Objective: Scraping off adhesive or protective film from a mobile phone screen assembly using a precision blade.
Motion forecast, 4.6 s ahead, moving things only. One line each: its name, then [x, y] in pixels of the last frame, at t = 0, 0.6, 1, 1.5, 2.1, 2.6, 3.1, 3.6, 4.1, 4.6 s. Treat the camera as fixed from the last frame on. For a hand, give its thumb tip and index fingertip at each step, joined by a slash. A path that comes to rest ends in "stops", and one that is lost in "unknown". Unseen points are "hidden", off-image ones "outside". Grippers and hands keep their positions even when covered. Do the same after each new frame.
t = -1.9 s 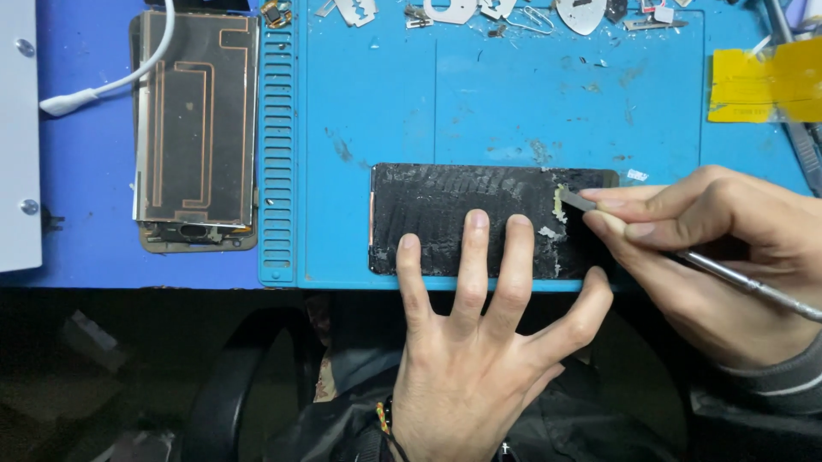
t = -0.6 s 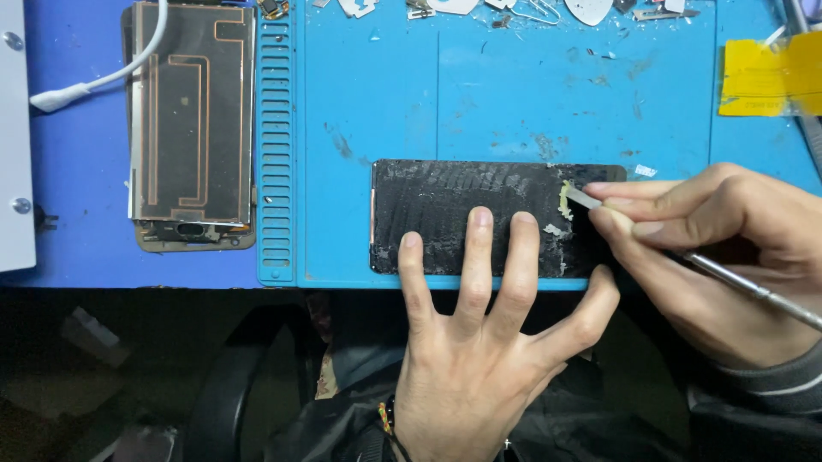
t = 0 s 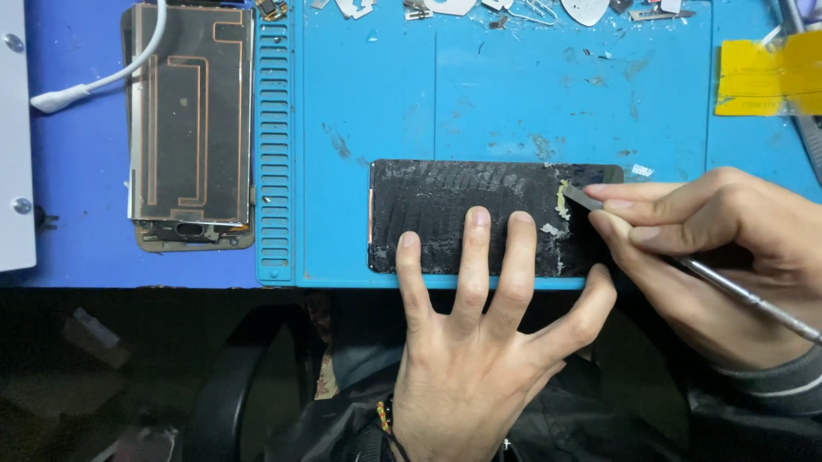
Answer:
metal precision blade knife: [695, 266] [701, 265] [696, 255] [704, 262] [701, 256] [704, 257] [708, 263] [696, 260] [686, 257] [786, 223]
left hand: [562, 308]/[601, 268] [554, 303]/[597, 265] [551, 297]/[596, 262] [549, 297]/[594, 261] [550, 296]/[593, 262] [549, 297]/[595, 262] [548, 298]/[594, 264] [555, 308]/[600, 266] [555, 306]/[599, 266] [554, 317]/[593, 273]
right hand: [598, 228]/[661, 260] [609, 231]/[674, 257] [604, 225]/[666, 244] [615, 234]/[679, 250] [615, 241]/[665, 247] [619, 235]/[676, 244] [620, 234]/[684, 250] [606, 233]/[667, 253] [598, 226]/[656, 248] [703, 205]/[693, 190]

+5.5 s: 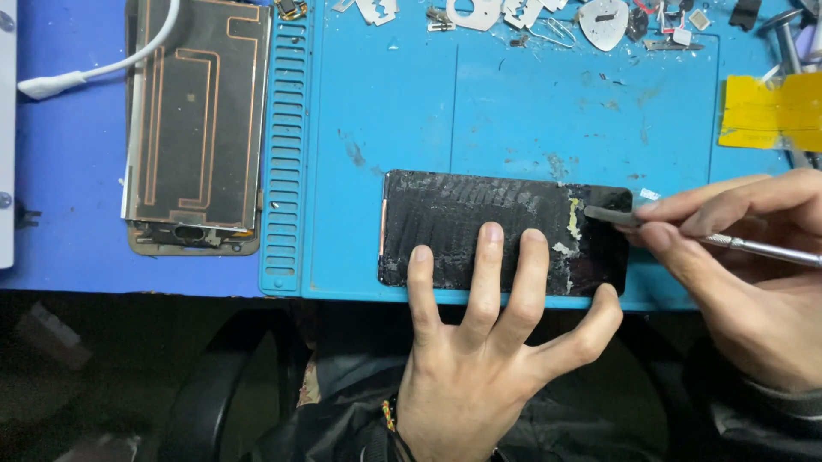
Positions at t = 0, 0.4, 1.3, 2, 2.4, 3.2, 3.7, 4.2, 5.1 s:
metal precision blade knife: [724, 240] [727, 259] [727, 250] [732, 252] [731, 248] [727, 255] [725, 250] [724, 250] [738, 254]
left hand: [538, 306]/[601, 281] [550, 300]/[603, 279] [551, 299]/[599, 279] [551, 308]/[603, 281] [548, 311]/[607, 281] [555, 301]/[602, 275] [561, 306]/[601, 278] [565, 304]/[599, 279] [557, 307]/[599, 278]
right hand: [657, 237]/[713, 213] [640, 249]/[692, 236] [643, 236]/[708, 236] [643, 238]/[702, 246] [635, 240]/[705, 250] [633, 244]/[696, 248] [632, 236]/[698, 249] [632, 234]/[700, 250] [646, 238]/[710, 251]

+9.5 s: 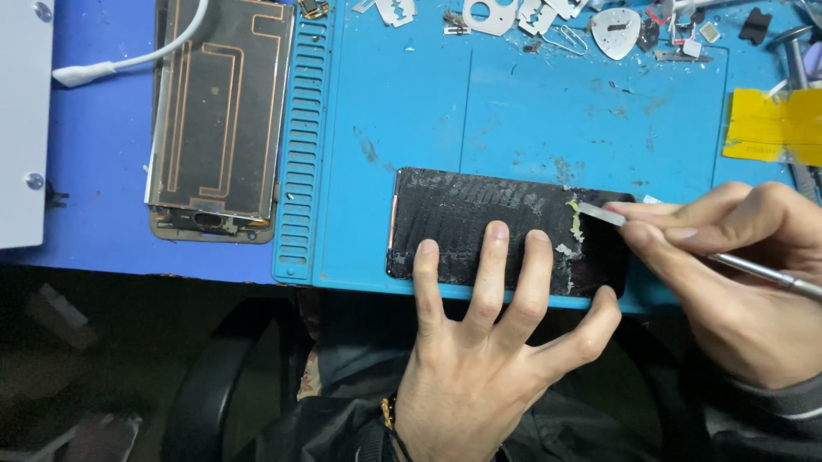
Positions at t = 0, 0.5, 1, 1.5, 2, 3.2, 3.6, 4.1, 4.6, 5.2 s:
metal precision blade knife: [723, 258] [742, 272] [737, 289] [740, 277] [728, 345] [733, 318] [730, 318] [730, 314] stops
left hand: [553, 319]/[601, 287] [552, 329]/[610, 294] [557, 380]/[611, 302] [502, 344]/[504, 308] [490, 301]/[494, 303] [499, 272]/[532, 279] stops
right hand: [639, 239]/[709, 255] [660, 246]/[728, 251] [632, 240]/[704, 282] [650, 239]/[720, 260] [646, 321]/[706, 329] [648, 283]/[668, 284] [649, 285]/[668, 278] [644, 278]/[655, 289] [647, 281]/[670, 283] [660, 291]/[688, 285]

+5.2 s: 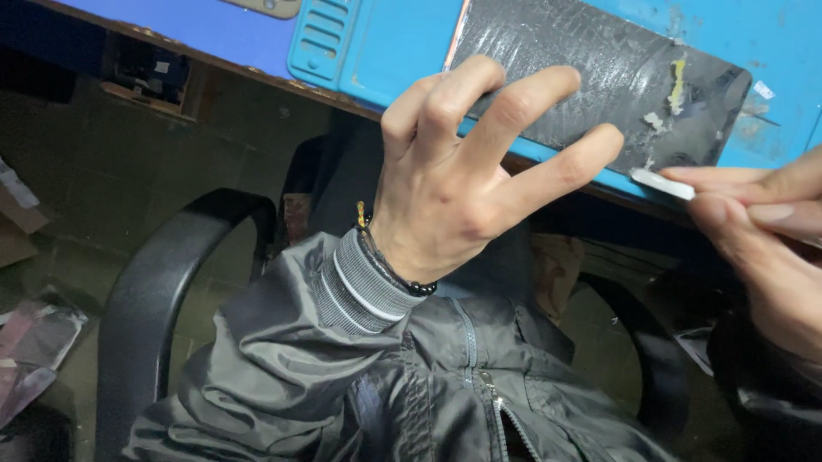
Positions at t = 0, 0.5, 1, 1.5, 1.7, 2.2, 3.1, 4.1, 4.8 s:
right hand: [720, 214]/[762, 205] [712, 207]/[758, 197] [709, 209]/[754, 206] [717, 218]/[757, 212] [724, 219]/[777, 207] [718, 213]/[769, 203] [713, 207]/[761, 206] [720, 216]/[765, 216] [700, 207]/[752, 212]

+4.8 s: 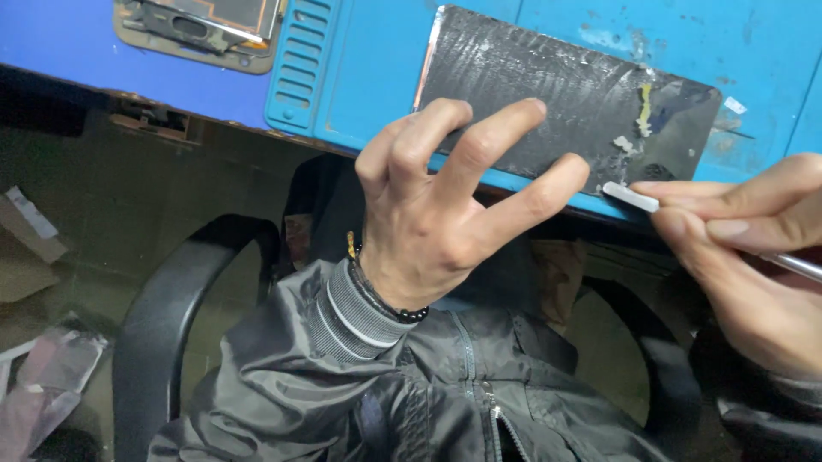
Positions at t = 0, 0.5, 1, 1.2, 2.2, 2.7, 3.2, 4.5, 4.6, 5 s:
metal precision blade knife: [774, 257] [775, 259] [793, 257] [786, 258] [778, 252] [790, 252] [795, 246] [797, 259] [779, 261] [787, 259]
right hand: [681, 220]/[731, 226] [687, 222]/[723, 221] [701, 221]/[734, 222] [696, 227]/[739, 229] [688, 218]/[734, 226] [703, 226]/[747, 211] [710, 221]/[747, 214] [703, 218]/[709, 235] [687, 221]/[717, 226] [701, 230]/[730, 229]

